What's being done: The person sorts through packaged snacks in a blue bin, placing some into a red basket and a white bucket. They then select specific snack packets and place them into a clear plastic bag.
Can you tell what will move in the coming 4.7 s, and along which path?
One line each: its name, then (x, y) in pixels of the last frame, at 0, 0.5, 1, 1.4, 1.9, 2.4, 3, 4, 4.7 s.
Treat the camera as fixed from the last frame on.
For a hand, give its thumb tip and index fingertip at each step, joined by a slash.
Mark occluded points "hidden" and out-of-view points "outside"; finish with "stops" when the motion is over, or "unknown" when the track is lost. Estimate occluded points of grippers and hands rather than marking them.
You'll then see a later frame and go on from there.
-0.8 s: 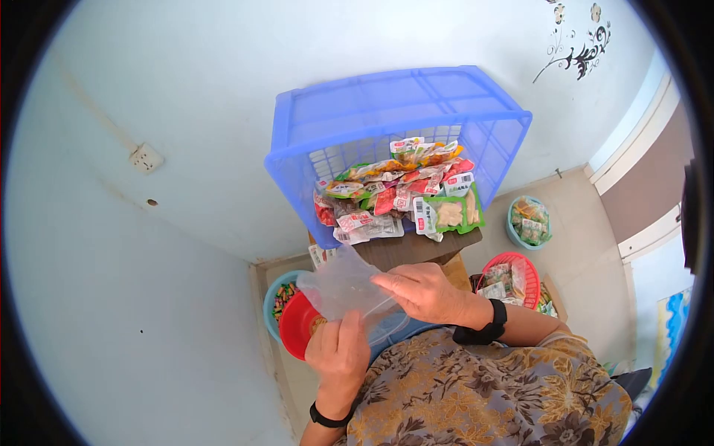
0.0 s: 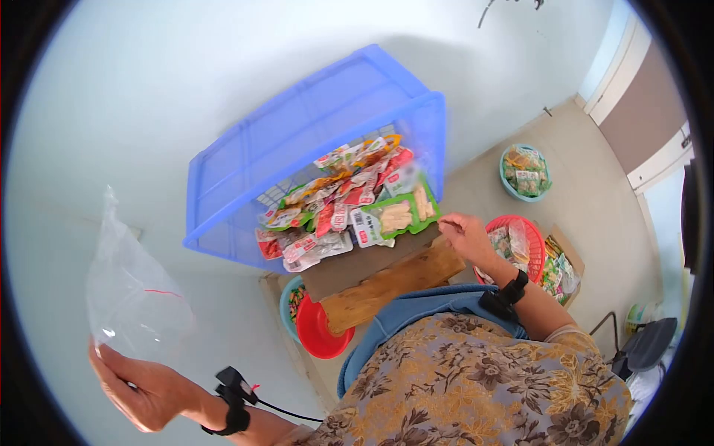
clear plastic zip bag: (134, 292) (237, 164) (215, 184) (211, 178) (207, 171) (186, 167) (192, 168) (212, 170) (231, 157)
green and white snack packet: (385, 220) (385, 220) (379, 223) (382, 220) (398, 236) (284, 186) (254, 185) (221, 179) (227, 171)
left hand: (99, 344)/(93, 339) (225, 192)/(218, 186) (200, 217)/(194, 208) (206, 206)/(198, 202) (212, 194)/(203, 191) (210, 197)/(200, 190) (233, 209)/(217, 197) (235, 203)/(226, 193) (257, 198)/(234, 169)
right hand: (439, 230)/(438, 226) (423, 232)/(421, 216) (386, 225)/(367, 208) (385, 231)/(373, 217) (399, 210)/(390, 201) (278, 210)/(268, 181) (259, 199)/(252, 191) (314, 202)/(312, 180) (419, 204)/(399, 173)

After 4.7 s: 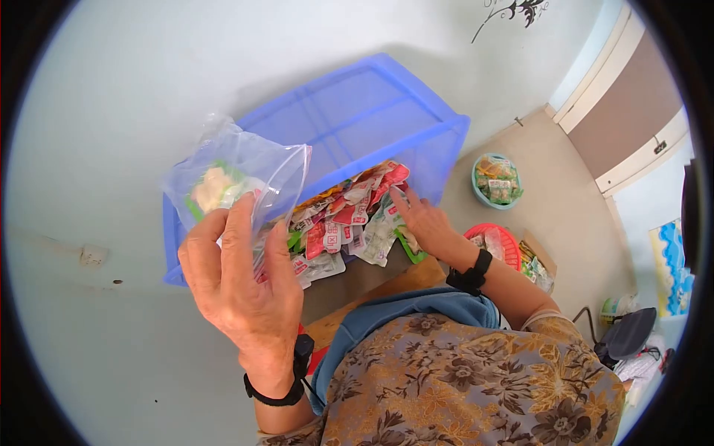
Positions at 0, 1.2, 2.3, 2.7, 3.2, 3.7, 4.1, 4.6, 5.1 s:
clear plastic zip bag: (240, 178) (208, 188) (175, 193) (184, 192) (196, 186) (188, 196) (184, 195) (181, 190) (193, 189)
green and white snack packet: (226, 194) (195, 209) (161, 226) (169, 212) (177, 202) (162, 209) (162, 208) (164, 203) (172, 198)
green and white snack packet: (406, 236) (371, 266) (203, 186) (192, 186) (211, 177) (203, 190) (205, 187) (198, 182) (209, 175)
left hand: (272, 230)/(248, 196) (245, 217)/(235, 205) (234, 253)/(212, 231) (249, 246)/(202, 215) (246, 238)/(207, 204) (235, 238)/(190, 208) (234, 245)/(187, 215) (209, 265)/(190, 254) (221, 254)/(225, 246)
right hand: (416, 222)/(397, 190) (426, 288)/(399, 238) (237, 213)/(217, 186) (245, 215)/(239, 194) (278, 191)/(264, 159) (252, 209)/(253, 209) (251, 221)/(225, 200) (255, 219)/(247, 215) (260, 210)/(253, 204)

